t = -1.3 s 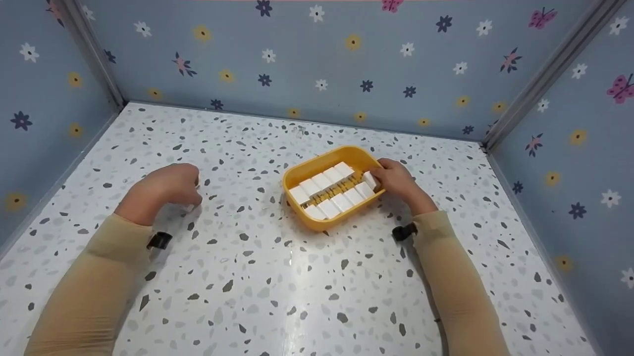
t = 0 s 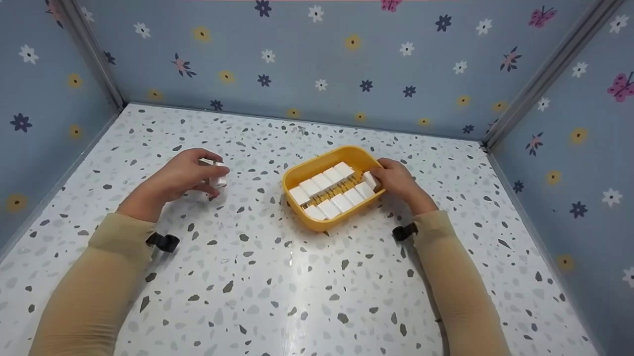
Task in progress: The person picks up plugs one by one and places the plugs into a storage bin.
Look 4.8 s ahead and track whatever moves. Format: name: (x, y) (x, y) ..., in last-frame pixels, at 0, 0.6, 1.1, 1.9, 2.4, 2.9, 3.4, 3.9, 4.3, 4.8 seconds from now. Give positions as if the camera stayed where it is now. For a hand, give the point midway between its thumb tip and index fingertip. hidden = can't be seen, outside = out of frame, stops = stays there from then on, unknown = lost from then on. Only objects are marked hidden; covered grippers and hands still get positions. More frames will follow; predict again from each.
white plug: (219, 175) (235, 147) (272, 139) (307, 143) (324, 148) (340, 152) (350, 157) (355, 156) hidden hidden
left hand: (220, 161) (238, 143) (269, 131) (302, 137) (317, 145) (333, 148) (338, 154) (345, 151) (352, 149) (354, 150)

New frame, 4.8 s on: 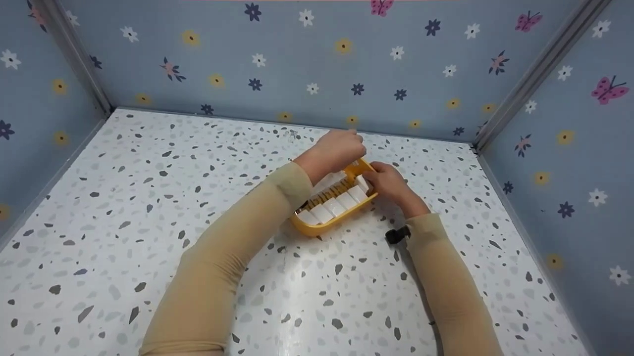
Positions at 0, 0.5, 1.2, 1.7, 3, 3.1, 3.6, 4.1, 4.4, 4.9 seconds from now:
left hand: (347, 154) (350, 162) (347, 165) (346, 163) (349, 165) (349, 165) (349, 169) (348, 166) (346, 160) (329, 151)

